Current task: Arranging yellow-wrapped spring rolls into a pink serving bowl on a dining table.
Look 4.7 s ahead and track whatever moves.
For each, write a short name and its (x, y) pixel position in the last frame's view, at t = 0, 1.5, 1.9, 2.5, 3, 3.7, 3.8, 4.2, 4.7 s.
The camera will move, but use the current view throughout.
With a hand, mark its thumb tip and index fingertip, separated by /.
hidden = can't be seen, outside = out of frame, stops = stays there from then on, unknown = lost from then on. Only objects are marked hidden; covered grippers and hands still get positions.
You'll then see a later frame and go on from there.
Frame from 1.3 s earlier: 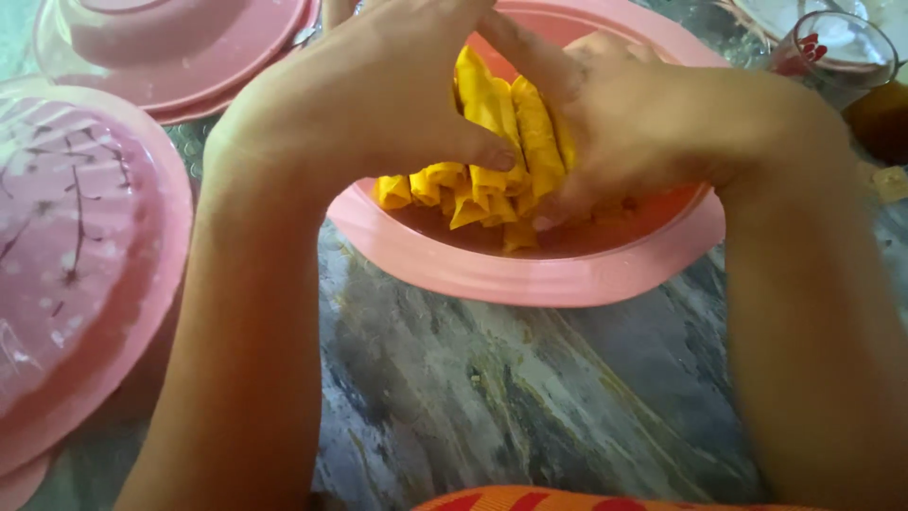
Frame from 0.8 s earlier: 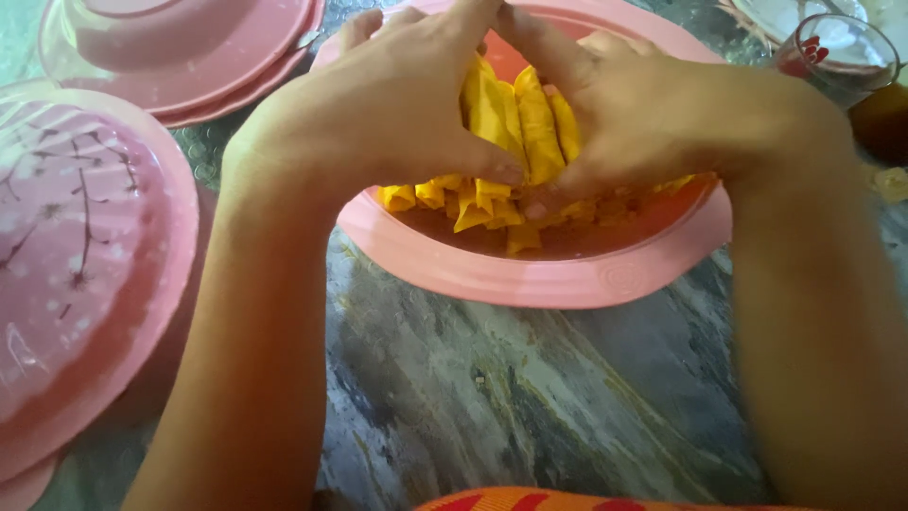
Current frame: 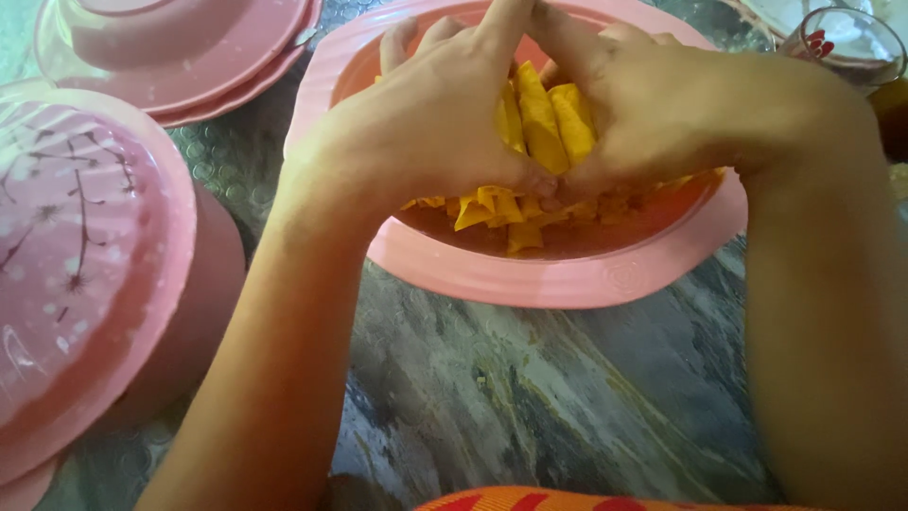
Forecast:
left hand: (541, 184)/(530, 10) (570, 179)/outside (440, 62)/outside (337, 47)/(349, 27) (356, 111)/(353, 55) (364, 105)/(362, 66) (370, 108)/(365, 66) (346, 117)/(336, 70) (349, 96)/(352, 28)
right hand: (554, 192)/(508, 14) (664, 188)/(622, 36) (683, 180)/outside (709, 104)/(684, 15) (667, 66)/(648, 23) (506, 96)/(498, 57) (496, 75)/(502, 47) (558, 24)/(573, 21) (587, 39)/(585, 35)

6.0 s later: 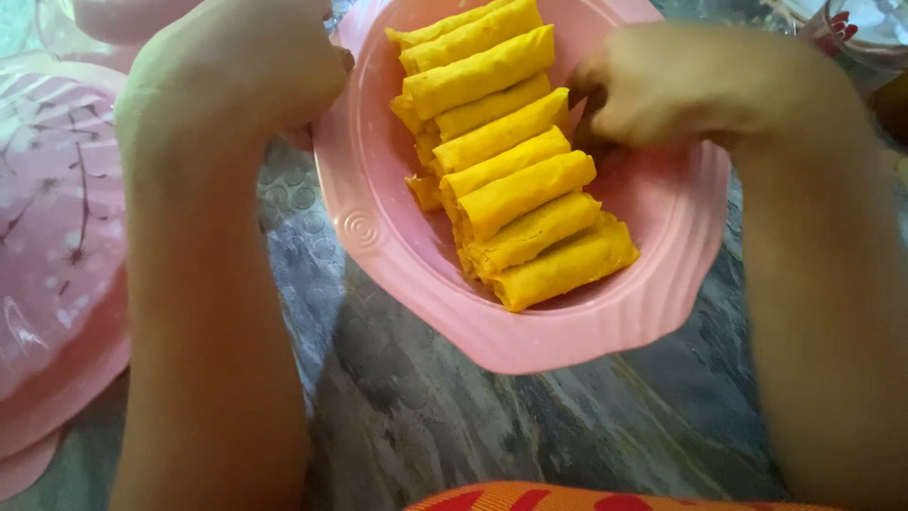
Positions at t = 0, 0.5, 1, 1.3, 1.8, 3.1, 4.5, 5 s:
pink oval serving bowl: (522, 159) (518, 162) (529, 177) stops
yellow spring roll: (478, 71) (478, 71) (478, 71) (488, 87) (487, 91) (515, 87) (590, 64) (593, 68)
yellow spring roll: (471, 37) (471, 37) (471, 37) (471, 37) (471, 37) (471, 37) (499, 55) (507, 47)
left hand: (321, 81)/(321, 73) (322, 81)/(327, 87) (396, 67)/(372, 26) (416, 117)/(394, 68) (418, 124)/(402, 83) (445, 121)/(434, 88) (431, 77)/(447, 33) (465, 56)/(451, 22)
right hand: (603, 122)/(585, 120) (582, 142)/(571, 142) (625, 98)/(594, 88) (627, 86)/(600, 73) (600, 58)/(582, 49) (553, 73)/(541, 42) (587, 66)/(581, 32) (570, 46)/(584, 23)

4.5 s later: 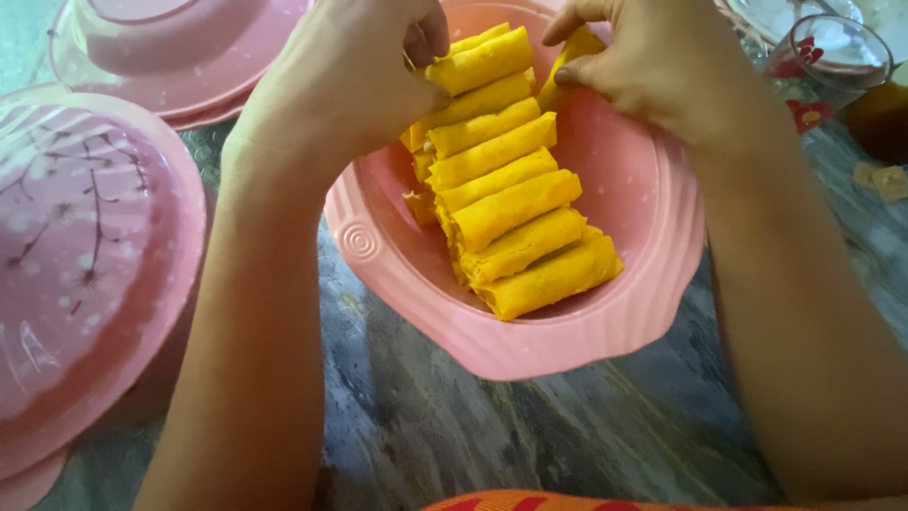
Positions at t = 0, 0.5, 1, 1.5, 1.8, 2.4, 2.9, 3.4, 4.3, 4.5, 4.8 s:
yellow spring roll: (480, 62) (488, 55) (562, 58) (600, 81) (582, 103) (578, 102) stops
yellow spring roll: (516, 209) (516, 209) (516, 209) (516, 209) (516, 209) (516, 209) (516, 209) (512, 207) (627, 98) (619, 112) (594, 122)
left hand: (417, 86)/(430, 44) (448, 65)/(433, 34) (470, 99)/(463, 54) (449, 123)/(448, 80) (449, 91)/(440, 63) (420, 68)/(412, 28) (423, 92)/(418, 66) (428, 114)/(427, 85) (443, 118)/(440, 101) (449, 116)/(443, 99) (445, 109)/(437, 93)
right hand: (567, 70)/(559, 38) (548, 51)/(561, 29) (618, 20)/(608, 14) (626, 52)/(617, 34) (593, 91)/(582, 63) (603, 67)/(604, 20) (579, 90)/(563, 86) (566, 202)/(568, 170) (672, 68)/(659, 53) (647, 81)/(642, 60) (621, 92)/(616, 72)

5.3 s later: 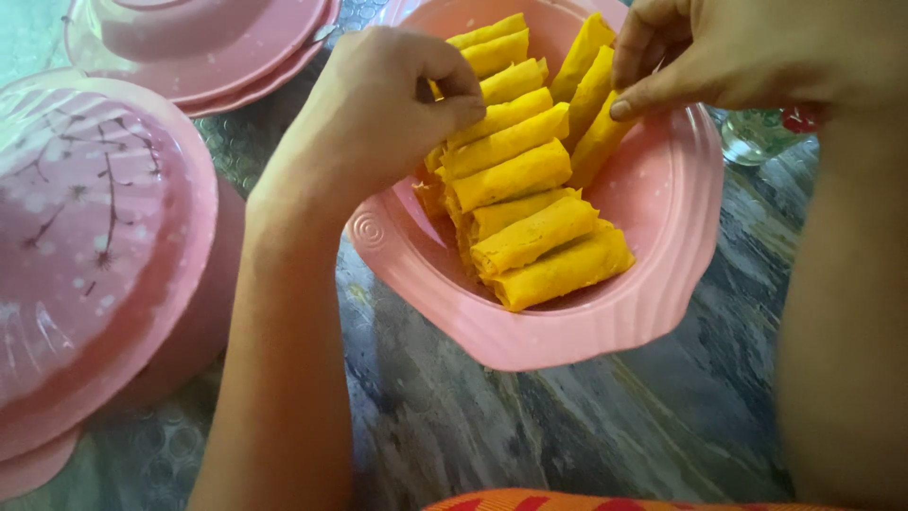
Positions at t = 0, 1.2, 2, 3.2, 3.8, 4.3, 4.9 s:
yellow spring roll: (506, 141) (501, 146) (648, 107) (606, 153) stops
yellow spring roll: (511, 175) (511, 175) (506, 174) (522, 147) (590, 123) (615, 168) (624, 170)
left hand: (466, 105)/(466, 87) (442, 171)/(441, 137) (442, 172)/(432, 142) (467, 171)/(466, 140) (507, 149)/(497, 118) (429, 128)/(435, 102) (442, 135)/(445, 102)
right hand: (622, 102)/(618, 86) (543, 110)/(553, 78) (688, 39)/(686, 35) (594, 62)/(570, 65) (641, 80)/(623, 66) (632, 154)/(628, 126) (650, 128)/(638, 116)

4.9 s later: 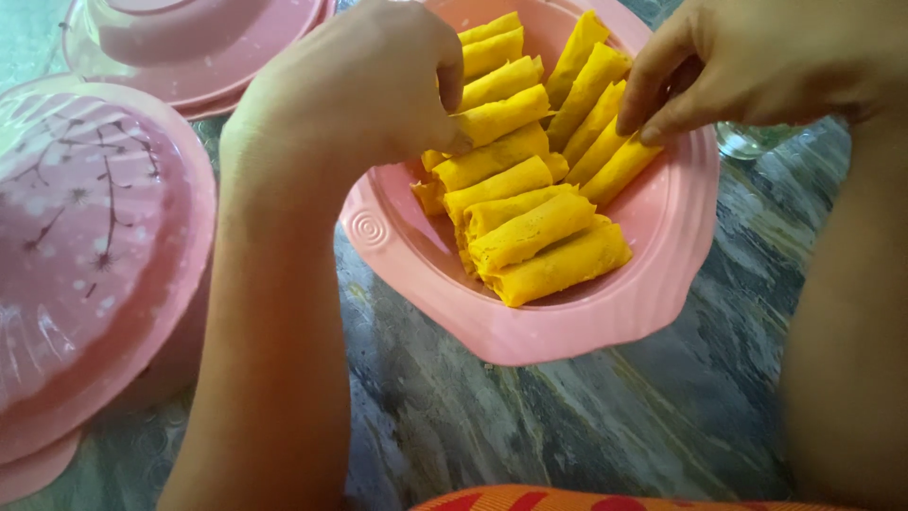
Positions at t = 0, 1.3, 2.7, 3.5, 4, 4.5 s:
yellow spring roll: (502, 115) (513, 110) (571, 95) (571, 116) hidden hidden
yellow spring roll: (501, 82) (501, 82) (492, 91) (506, 85) (589, 77) (569, 88)
left hand: (439, 135)/(442, 102) (473, 118)/(469, 83) (422, 117)/(436, 85) (448, 100)/(455, 76) (482, 90)/(481, 49) (418, 73)/(431, 34)
right hand: (648, 127)/(636, 115) (559, 107)/(541, 66) (596, 70)/(584, 51) (568, 83)/(555, 42) (621, 41)/(608, 29) (786, 41)/(778, 24)

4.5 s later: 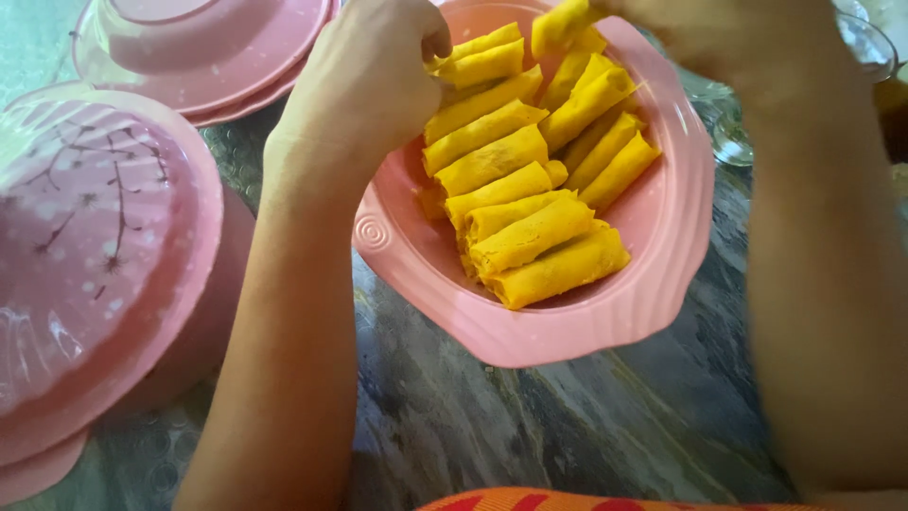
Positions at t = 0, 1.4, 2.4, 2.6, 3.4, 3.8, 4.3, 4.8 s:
left hand: (423, 81)/(437, 44) (419, 72)/(432, 58) (431, 98)/(461, 81) (429, 102)/(456, 80) (435, 180)/(446, 157) (455, 197)/(458, 177) (457, 203)/(457, 181) (441, 194)/(439, 168)
right hand: (784, 54)/(777, 37) (559, 27)/(568, 26) (558, 111)/(547, 101) (555, 173)/(548, 159) (578, 199)/(574, 171) (585, 238)/(583, 204) (587, 209)/(592, 175) (586, 236)/(572, 202)

